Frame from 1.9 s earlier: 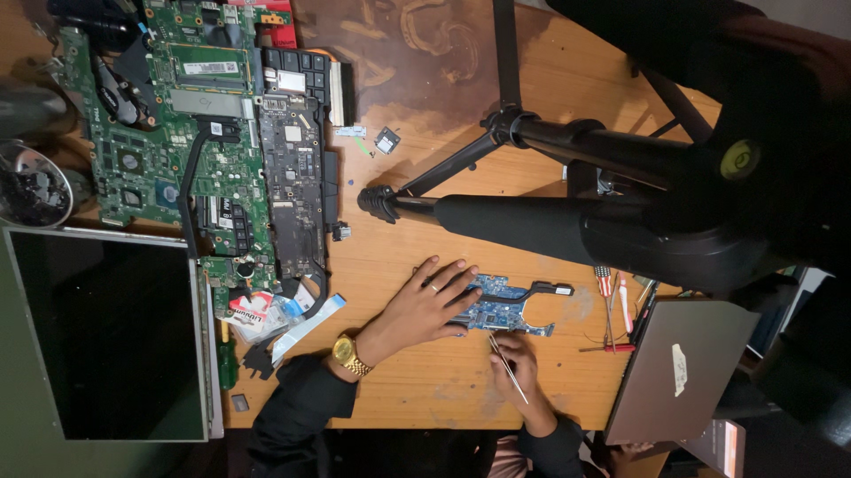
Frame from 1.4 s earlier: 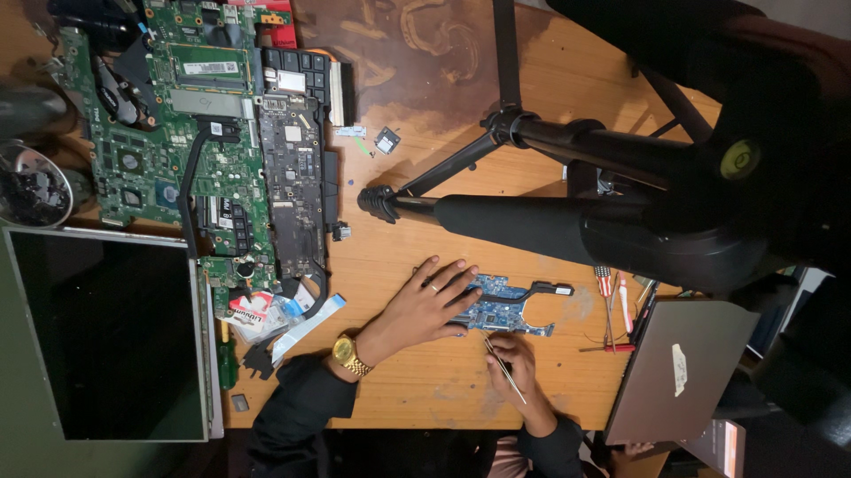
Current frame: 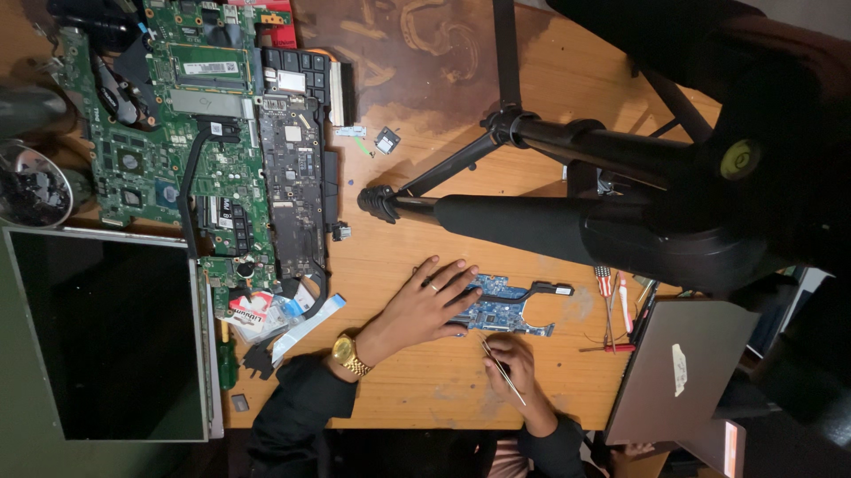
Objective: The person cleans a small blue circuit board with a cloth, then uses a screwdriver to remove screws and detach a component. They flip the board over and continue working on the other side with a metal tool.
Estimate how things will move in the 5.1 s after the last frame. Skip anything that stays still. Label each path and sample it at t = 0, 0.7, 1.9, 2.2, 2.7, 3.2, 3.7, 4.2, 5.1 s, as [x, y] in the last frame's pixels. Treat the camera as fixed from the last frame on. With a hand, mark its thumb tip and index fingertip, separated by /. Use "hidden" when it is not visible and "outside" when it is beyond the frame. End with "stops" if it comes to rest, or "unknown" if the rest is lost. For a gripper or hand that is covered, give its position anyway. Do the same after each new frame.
metal tweezers: [504, 373] [505, 372] [514, 367] [526, 361] [541, 349] stops
right hand: [482, 356]/[496, 353] [484, 355]/[498, 351] [497, 351]/[497, 346] [511, 357]/[510, 354] [566, 350]/[565, 346] [559, 354]/[557, 351] [445, 354]/[448, 331] [507, 359]/[510, 343] [435, 291]/[445, 282]

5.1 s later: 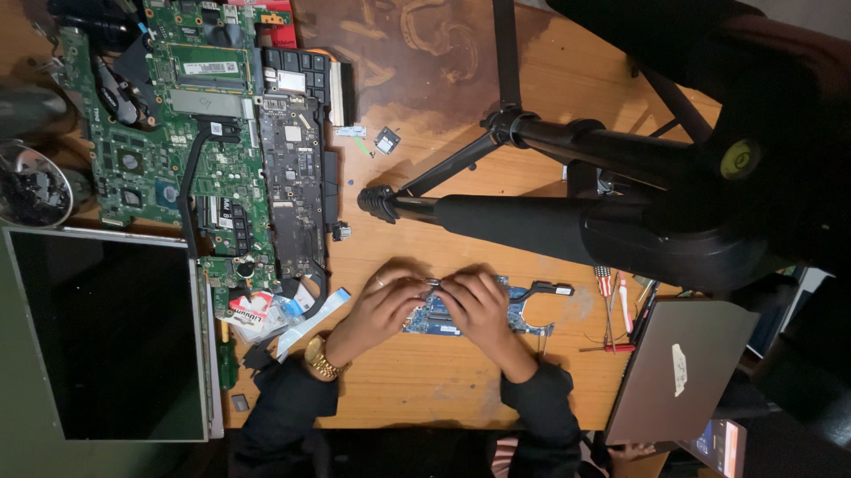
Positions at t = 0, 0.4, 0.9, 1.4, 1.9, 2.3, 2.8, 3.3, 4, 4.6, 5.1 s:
small power jack cable: [432, 283] [434, 283] [438, 283] [439, 286] [430, 285] [430, 282] [461, 269] [461, 296] [473, 309] [481, 311] [476, 319]
left hand: [423, 304]/[424, 285] [429, 310]/[434, 292] [428, 284]/[431, 281] [429, 284]/[430, 281] [428, 331]/[421, 313] [428, 334]/[425, 308] [427, 335]/[425, 309] [435, 346]/[427, 315] [458, 321]/[462, 309] [460, 323]/[470, 315] [447, 317]/[463, 302]
right hand: [434, 290]/[444, 282] [439, 290]/[445, 281] [440, 292]/[445, 283] [435, 306]/[443, 289] [437, 288]/[443, 281] [438, 282]/[443, 280] [469, 267]/[473, 266] [467, 302]/[468, 300] [482, 312]/[490, 306] [482, 318]/[491, 304] [490, 316]/[501, 306]

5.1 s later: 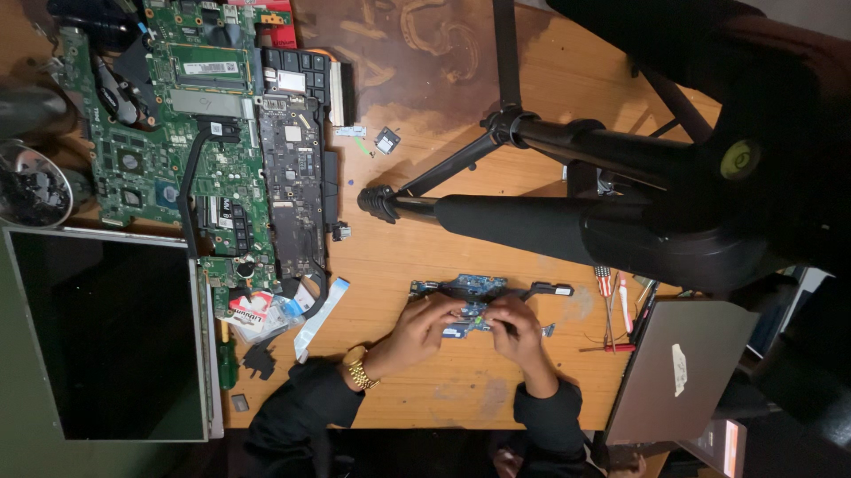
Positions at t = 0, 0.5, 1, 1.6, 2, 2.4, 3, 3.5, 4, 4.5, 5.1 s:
small power jack cable: [476, 319] [472, 324] [470, 319] [469, 320] [476, 320] [481, 326] [483, 319] [483, 319] [498, 323] [471, 316] [469, 324]
left hand: [447, 317]/[463, 302] [452, 317]/[458, 311] [455, 319]/[460, 311] [460, 323]/[461, 310] [460, 329]/[460, 315] [462, 323]/[466, 314] [469, 333]/[473, 320] [469, 334]/[472, 320] [461, 324]/[467, 317] [459, 328]/[464, 318] [448, 329]/[460, 318]
right hand: [490, 316]/[501, 306] [478, 323]/[483, 312] [473, 318]/[475, 311] [471, 321]/[474, 317] [486, 315]/[496, 307] [490, 327]/[518, 314] [488, 317]/[495, 312] [487, 317]/[496, 312] [497, 320]/[498, 321] [469, 320]/[481, 309] [460, 332]/[472, 315]

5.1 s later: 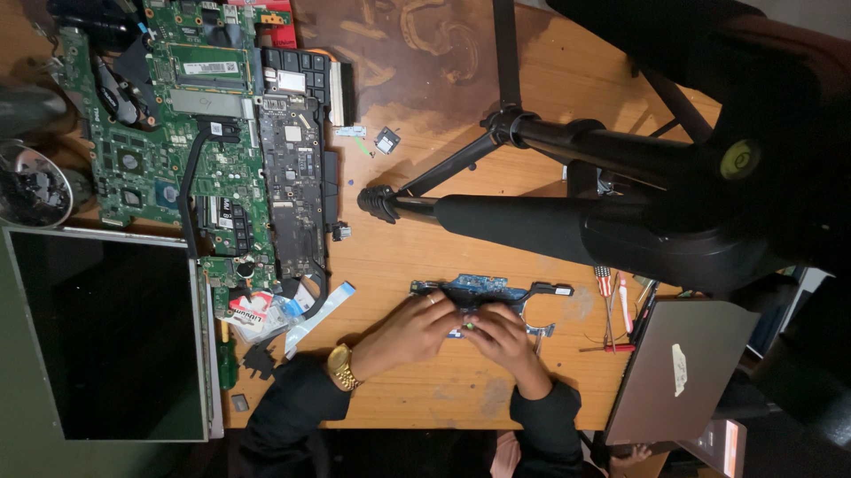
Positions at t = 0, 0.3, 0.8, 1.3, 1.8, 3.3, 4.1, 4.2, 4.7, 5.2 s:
small power jack cable: [468, 324] [491, 324] [479, 332] [451, 304] [429, 290] stops
left hand: [447, 329]/[459, 319] [451, 327]/[450, 324] [457, 332]/[458, 326] [439, 309]/[448, 297] [416, 299]/[408, 281] [414, 300]/[415, 280] stops
right hand: [459, 332]/[471, 315] [465, 337]/[488, 307] [460, 333]/[469, 321] [455, 304]/[460, 299] [445, 298]/[450, 293] [438, 294]/[444, 288] stops

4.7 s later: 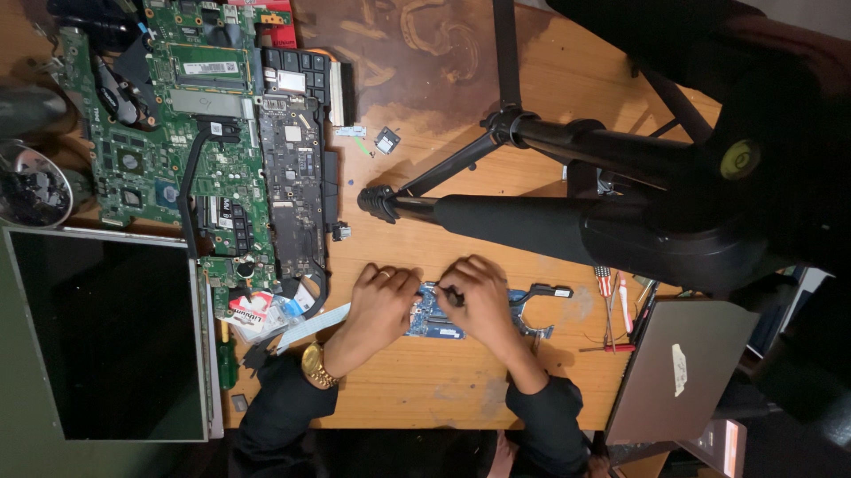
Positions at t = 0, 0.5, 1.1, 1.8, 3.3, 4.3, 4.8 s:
left hand: [416, 299]/[417, 277] [416, 299]/[417, 277] [416, 299]/[418, 277] [418, 302]/[429, 294] [424, 310]/[434, 300] [424, 310]/[435, 302] [417, 302]/[421, 299]
right hand: [437, 292]/[447, 289] [437, 292]/[447, 291] [442, 301]/[452, 285] [443, 302]/[452, 306] [444, 301]/[450, 301] [448, 302]/[452, 304] [452, 300]/[459, 301]

